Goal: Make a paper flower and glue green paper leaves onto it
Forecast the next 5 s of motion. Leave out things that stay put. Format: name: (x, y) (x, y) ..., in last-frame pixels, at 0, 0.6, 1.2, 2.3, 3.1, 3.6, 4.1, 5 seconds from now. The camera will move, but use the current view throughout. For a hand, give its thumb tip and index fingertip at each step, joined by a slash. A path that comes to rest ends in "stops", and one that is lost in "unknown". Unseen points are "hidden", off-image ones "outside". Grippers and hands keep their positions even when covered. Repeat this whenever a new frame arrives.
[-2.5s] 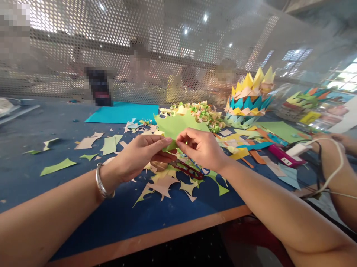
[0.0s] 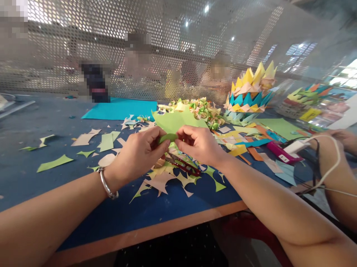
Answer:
small green paper leaf: (168, 138) (170, 139) (171, 145) (170, 136) (170, 139) (168, 141) (170, 141) (166, 146)
left hand: (168, 143)/(165, 148) (160, 147)/(156, 151) (172, 147)/(171, 146) (174, 141)/(169, 137) (175, 145)/(168, 142) (178, 146)/(171, 151) (177, 145)/(171, 154) (166, 154)/(161, 160)
right hand: (175, 144)/(181, 146) (178, 146)/(186, 148) (177, 149)/(182, 151) (174, 143)/(178, 144) (170, 144)/(176, 143) (169, 145)/(176, 145) (170, 145)/(178, 145) (165, 150)/(174, 150)

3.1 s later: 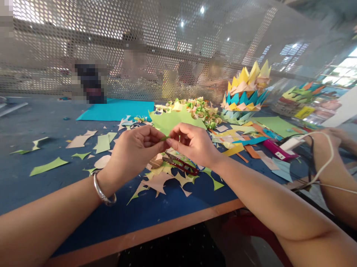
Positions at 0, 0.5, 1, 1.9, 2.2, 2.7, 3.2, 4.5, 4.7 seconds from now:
small green paper leaf: (166, 139) (164, 140) (166, 141) (161, 146) (157, 148) (155, 149) (156, 157) stops
beige paper petal: (102, 162) (102, 162) (102, 162) (102, 162) (102, 162) (102, 162) (113, 140) (169, 137) (169, 135)
left hand: (171, 144)/(165, 141) (174, 146)/(168, 151) (173, 145)/(167, 153) (163, 154)/(157, 160) (114, 149)/(114, 153) (102, 157)/(100, 157) (124, 140)/(116, 139) (172, 139)/(166, 138) (171, 136)/(164, 138)
right hand: (166, 144)/(172, 143) (165, 145)/(173, 144) (166, 145)/(174, 144) (161, 150)/(170, 150) (158, 156)/(166, 158) (157, 158)/(164, 158) (160, 147)/(164, 150) (169, 139)/(174, 140) (169, 137)/(174, 135)

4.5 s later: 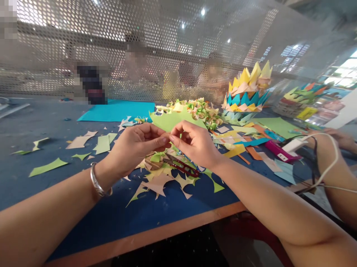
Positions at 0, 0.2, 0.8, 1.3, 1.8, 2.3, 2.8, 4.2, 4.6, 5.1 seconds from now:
left hand: (172, 140)/(166, 139) (171, 137)/(164, 139) (165, 144)/(159, 151) (162, 145)/(159, 151) (162, 142)/(159, 140) (167, 142)/(165, 142) (165, 137)/(162, 138) (172, 140)/(170, 140) (172, 142)/(169, 144) (173, 144)/(170, 149)
right hand: (169, 140)/(175, 141) (169, 138)/(174, 136) (162, 145)/(173, 146) (165, 148)/(172, 148) (172, 147)/(177, 147) (175, 145)/(179, 145) (171, 145)/(168, 145) (168, 141)/(173, 139) (167, 143)/(172, 142) (166, 145)/(174, 142)

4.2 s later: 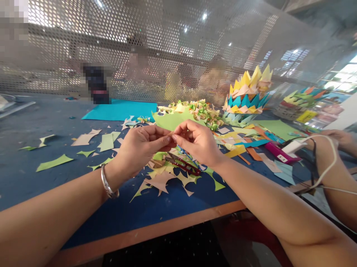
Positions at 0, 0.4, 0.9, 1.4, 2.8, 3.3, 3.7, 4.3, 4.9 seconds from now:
small green paper leaf: (158, 156) (158, 156) (158, 156) hidden (169, 136) (168, 137) (169, 135) (170, 135) (172, 135)
left hand: (176, 138)/(173, 138) (176, 140)/(172, 142) (177, 142)/(173, 147) (166, 153)/(165, 149) (172, 139)/(167, 133) (170, 137)/(164, 133) (170, 138)/(164, 131) (171, 134)/(165, 130) (171, 135)/(167, 134)

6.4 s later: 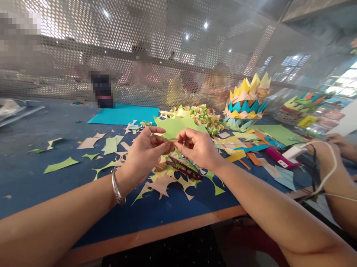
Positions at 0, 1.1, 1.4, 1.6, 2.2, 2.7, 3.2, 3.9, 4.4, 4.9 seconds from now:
small green paper leaf: (173, 141) (175, 140) (164, 131) (160, 128) (162, 130) (164, 131) (169, 134) (174, 138) stops
beige paper petal: (172, 144) (172, 145) (163, 136) (159, 133) (161, 136) (163, 137) (166, 140) (172, 144) stops
blue hot glue gun: hidden hidden (195, 145) (195, 145) (207, 147) (221, 134) (221, 130) (209, 141) stops
left hand: (174, 143)/(164, 133) (174, 145)/(170, 143) (165, 137)/(159, 136) (161, 134)/(155, 134) (164, 136)/(157, 136) (164, 137)/(158, 137) (168, 140)/(162, 139) (173, 145)/(168, 144) (174, 146)/(169, 146) (175, 146)/(170, 146)
right hand: (173, 147)/(179, 146) (176, 138)/(181, 143) (188, 131)/(190, 135) (198, 132)/(202, 136) (205, 152)/(217, 155) (221, 137)/(224, 140) (221, 140)/(220, 143) (204, 154)/(213, 162) stops

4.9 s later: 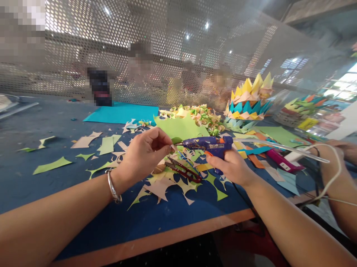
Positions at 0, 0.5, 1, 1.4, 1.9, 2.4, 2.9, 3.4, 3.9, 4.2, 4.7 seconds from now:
small green paper leaf: (176, 140) (176, 140) (175, 139) (171, 135) (168, 136) (168, 136) (170, 137) (169, 142) (171, 144) (170, 143) (172, 142)
beige paper petal: (173, 147) (173, 147) (172, 146) (169, 140) (166, 141) (165, 141) (167, 144) (169, 146) hidden hidden hidden
left hand: (175, 147)/(170, 147) (174, 147)/(170, 147) (174, 146)/(168, 145) (171, 142)/(164, 141) (168, 142)/(159, 140) (168, 142)/(159, 140) (170, 143)/(160, 140) (172, 144)/(166, 139) (171, 145)/(169, 144) (171, 145)/(168, 147) (172, 145)/(169, 144)
right hand: (206, 158)/(215, 164) (207, 158)/(214, 163) (208, 157)/(217, 163) (206, 152)/(216, 161) (205, 145)/(210, 155) (204, 148)/(214, 157) (174, 146)/(178, 140) (175, 146)/(178, 149) (176, 146)/(177, 150) (174, 148)/(177, 150) (175, 145)/(180, 149)

